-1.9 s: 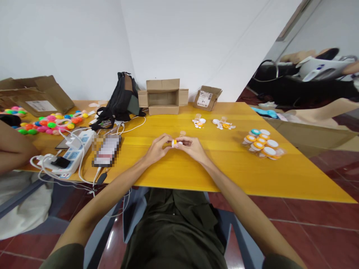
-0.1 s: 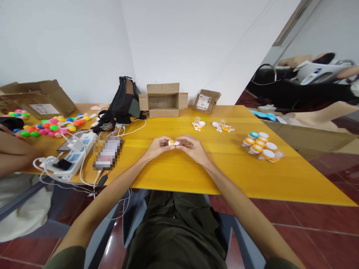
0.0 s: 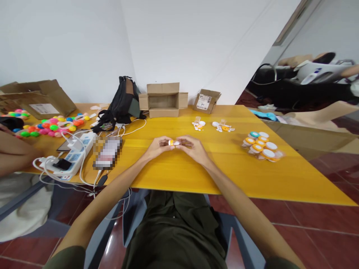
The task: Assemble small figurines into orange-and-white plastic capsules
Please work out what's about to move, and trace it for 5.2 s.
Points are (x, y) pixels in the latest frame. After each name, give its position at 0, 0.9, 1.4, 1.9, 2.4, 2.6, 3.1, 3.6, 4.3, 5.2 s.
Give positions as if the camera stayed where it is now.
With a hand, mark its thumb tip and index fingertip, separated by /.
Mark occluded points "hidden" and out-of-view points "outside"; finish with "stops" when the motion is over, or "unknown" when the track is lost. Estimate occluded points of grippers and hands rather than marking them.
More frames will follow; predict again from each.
right hand: (174, 147)/(174, 142) (174, 146)/(174, 145) (175, 144)/(176, 148) (174, 146)/(175, 145) (174, 146)/(175, 148) (174, 147)/(174, 145) (175, 146)/(175, 147) (174, 147)/(172, 145) (175, 145)/(177, 151) (173, 146)/(175, 147)

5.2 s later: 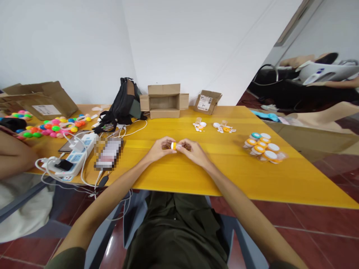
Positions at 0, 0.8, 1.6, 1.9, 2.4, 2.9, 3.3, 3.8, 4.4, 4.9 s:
right hand: (174, 147)/(176, 148) (174, 150)/(177, 144) (174, 150)/(178, 140) (174, 150)/(177, 142) (174, 154)/(177, 145) (174, 154)/(178, 148) (174, 151)/(174, 143) (172, 151)/(175, 145) (173, 151)/(174, 147) (173, 153)/(175, 149)

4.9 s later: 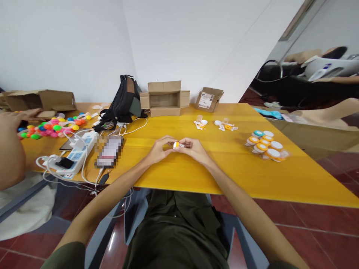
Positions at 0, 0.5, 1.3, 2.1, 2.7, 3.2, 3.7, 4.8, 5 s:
orange-and-white capsule base with figurine: (176, 146) (176, 146) (176, 145) (262, 152) (285, 162) stops
clear plastic capsule cup: (181, 147) (181, 147) (181, 147) (259, 157) (278, 165) stops
white round capsule lid: (204, 123) (204, 123) (204, 123) (204, 123) (204, 123) (204, 123) (199, 125) (182, 136) (181, 135)
clear plastic capsule cup: (200, 118) (200, 118) (200, 118) (200, 118) (200, 118) (200, 118) hidden (171, 137) (170, 138)
left hand: (177, 150)/(179, 143) (178, 151)/(179, 144) (179, 150)/(176, 145) (175, 149)/(175, 142) (181, 139)/(181, 132) (201, 118)/(200, 109) (197, 123)/(197, 120) (174, 146)/(175, 134) (176, 149)/(177, 144)
right hand: (173, 151)/(176, 147) (173, 150)/(176, 146) (174, 150)/(176, 147) (256, 154)/(259, 150) (270, 159)/(282, 157) (217, 141)/(217, 133) (197, 130)/(194, 122) (179, 138)/(178, 136) (178, 137)/(178, 136)

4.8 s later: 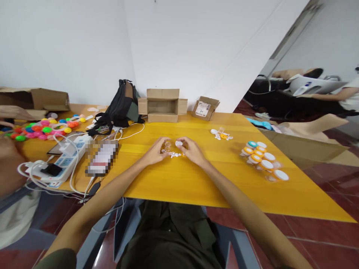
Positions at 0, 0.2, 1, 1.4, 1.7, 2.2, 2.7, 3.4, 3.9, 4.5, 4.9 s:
orange capsule disc: hidden hidden (183, 152) (185, 153) (185, 153) (186, 154) (186, 154) (184, 154) (179, 155) (177, 159) (177, 161)
left hand: (171, 153)/(172, 141) (173, 156)/(174, 151) (166, 151)/(166, 153) (159, 146)/(159, 148) (159, 149)/(164, 147) (177, 154)/(178, 155) (174, 160)/(175, 160) (165, 152)/(170, 146) (167, 155)/(172, 150) (171, 160)/(176, 159) (175, 162)/(179, 163)
right hand: (176, 146)/(175, 144) (175, 145)/(174, 144) (181, 155)/(180, 153) (183, 156)/(183, 154) (183, 154)/(185, 156) (187, 147)/(188, 149) (194, 146)/(192, 151) (184, 158)/(182, 154) (177, 158)/(177, 156) (175, 162)/(175, 160) (175, 164)/(175, 159)

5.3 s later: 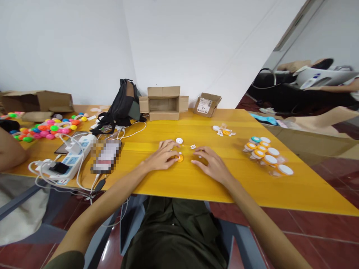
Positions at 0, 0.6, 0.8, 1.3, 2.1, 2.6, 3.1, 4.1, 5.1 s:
left hand: (177, 160)/(180, 160) (176, 152)/(179, 153) (179, 152)/(181, 155) (176, 153)/(176, 156) (176, 156)/(177, 160) (177, 157)/(178, 160) (178, 163)/(180, 156) stops
right hand: (191, 160)/(189, 157) (200, 159)/(195, 160) (199, 158)/(194, 160) (187, 157)/(189, 160) (177, 162)/(176, 159) (177, 162)/(177, 159) (187, 157)/(183, 159) (181, 157)/(180, 161) (185, 153)/(183, 155)

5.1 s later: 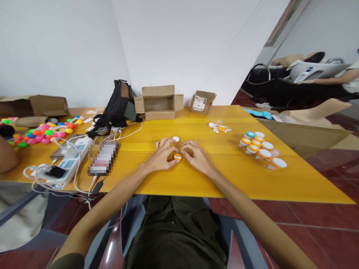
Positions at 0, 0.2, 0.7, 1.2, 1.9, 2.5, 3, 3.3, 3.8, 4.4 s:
left hand: (178, 160)/(178, 156) (175, 155)/(176, 149) (164, 150)/(169, 142) (167, 153)/(172, 146) (178, 162)/(177, 158) (180, 161)/(177, 158) (179, 161)/(177, 158) (178, 161)/(177, 158) (178, 161)/(178, 157) (179, 161)/(178, 160)
right hand: (182, 151)/(180, 154) (186, 146)/(181, 147) (181, 144)/(176, 145) (180, 145)/(177, 146) (181, 145)/(178, 146) (179, 156)/(176, 159) (181, 158)/(175, 160) (178, 156)/(176, 159) (180, 153)/(177, 156) (182, 156)/(177, 160)

